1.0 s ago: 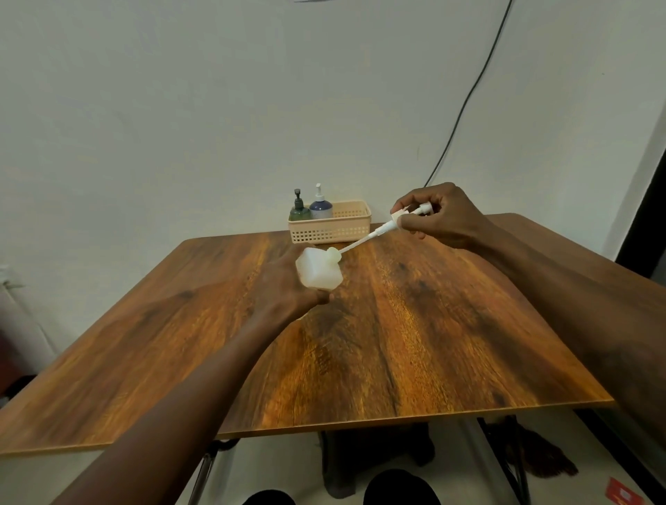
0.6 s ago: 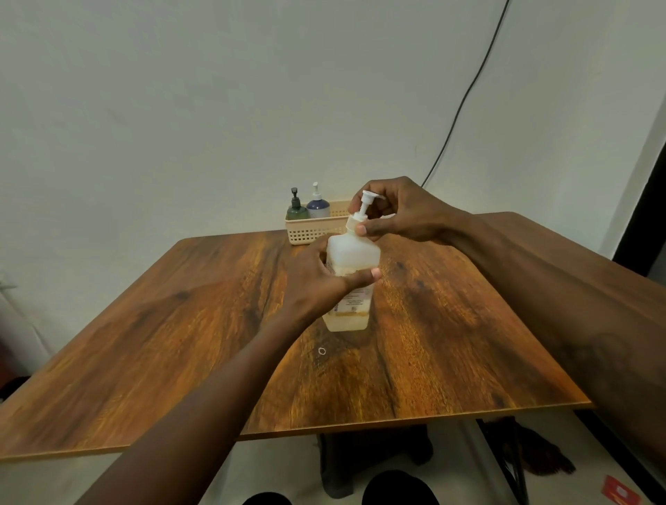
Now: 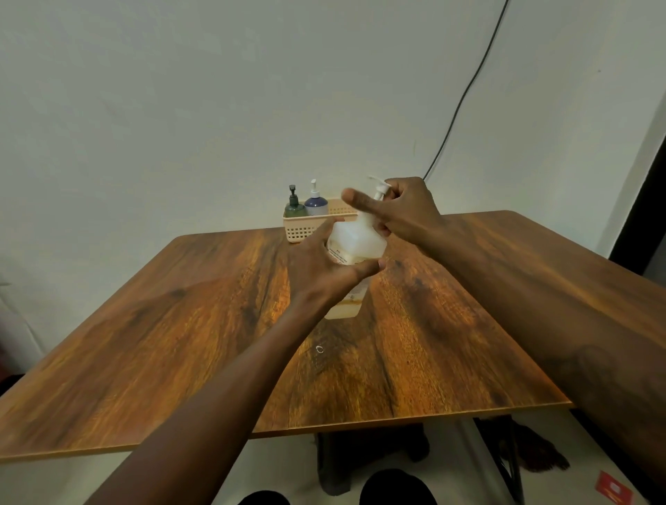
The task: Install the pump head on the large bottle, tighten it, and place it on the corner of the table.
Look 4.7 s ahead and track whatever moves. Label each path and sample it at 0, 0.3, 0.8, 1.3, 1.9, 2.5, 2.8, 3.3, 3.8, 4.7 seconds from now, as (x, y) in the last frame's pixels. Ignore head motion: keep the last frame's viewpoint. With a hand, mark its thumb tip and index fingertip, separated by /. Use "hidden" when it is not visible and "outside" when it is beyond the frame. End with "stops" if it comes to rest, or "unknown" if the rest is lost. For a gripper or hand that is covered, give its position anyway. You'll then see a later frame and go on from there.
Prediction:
large translucent bottle: (352, 268) (351, 266) (350, 263) (348, 256) (351, 257) (360, 258) (358, 254) (354, 258) (361, 262) (368, 252)
white pump head: (378, 195) (358, 187) (361, 187) (354, 180) (359, 182) (371, 186) (368, 179) (364, 186) (358, 189) (367, 193)
left hand: (384, 254)/(346, 221) (376, 245)/(345, 221) (380, 242)/(342, 218) (376, 233)/(340, 213) (380, 238)/(347, 214) (392, 242)/(348, 212) (386, 239)/(354, 211) (382, 242)/(350, 216) (385, 246)/(354, 224) (391, 238)/(359, 211)
right hand: (349, 191)/(376, 212) (366, 196)/(354, 188) (350, 210)/(359, 201) (360, 181)/(350, 182) (361, 190)/(349, 190) (339, 197)/(373, 200) (359, 191)/(350, 189) (340, 199)/(360, 197) (350, 203)/(352, 194) (366, 179)/(365, 168)

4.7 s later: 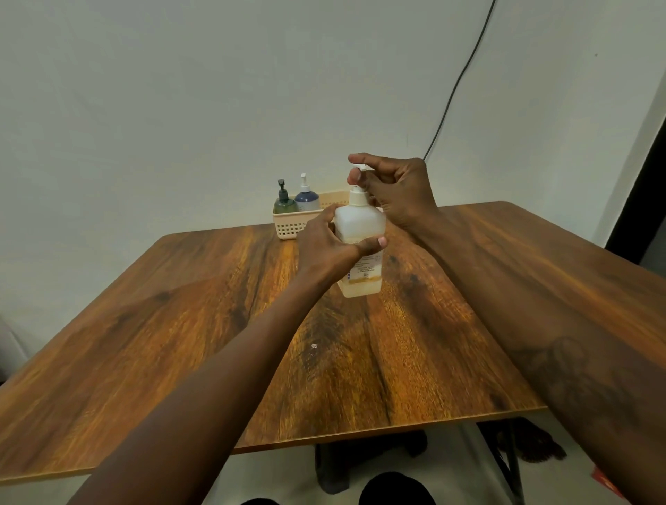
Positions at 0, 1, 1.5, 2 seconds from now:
large translucent bottle: (360, 251) (394, 181) (413, 183) (411, 183)
white pump head: (358, 187) (400, 147) (416, 159) (411, 162)
left hand: (385, 235)/(350, 206) (394, 187)/(380, 164) (412, 188)/(398, 174) (408, 190)/(395, 178)
right hand: (356, 172)/(355, 160) (381, 168)/(403, 152) (401, 172)/(419, 163) (400, 174)/(418, 167)

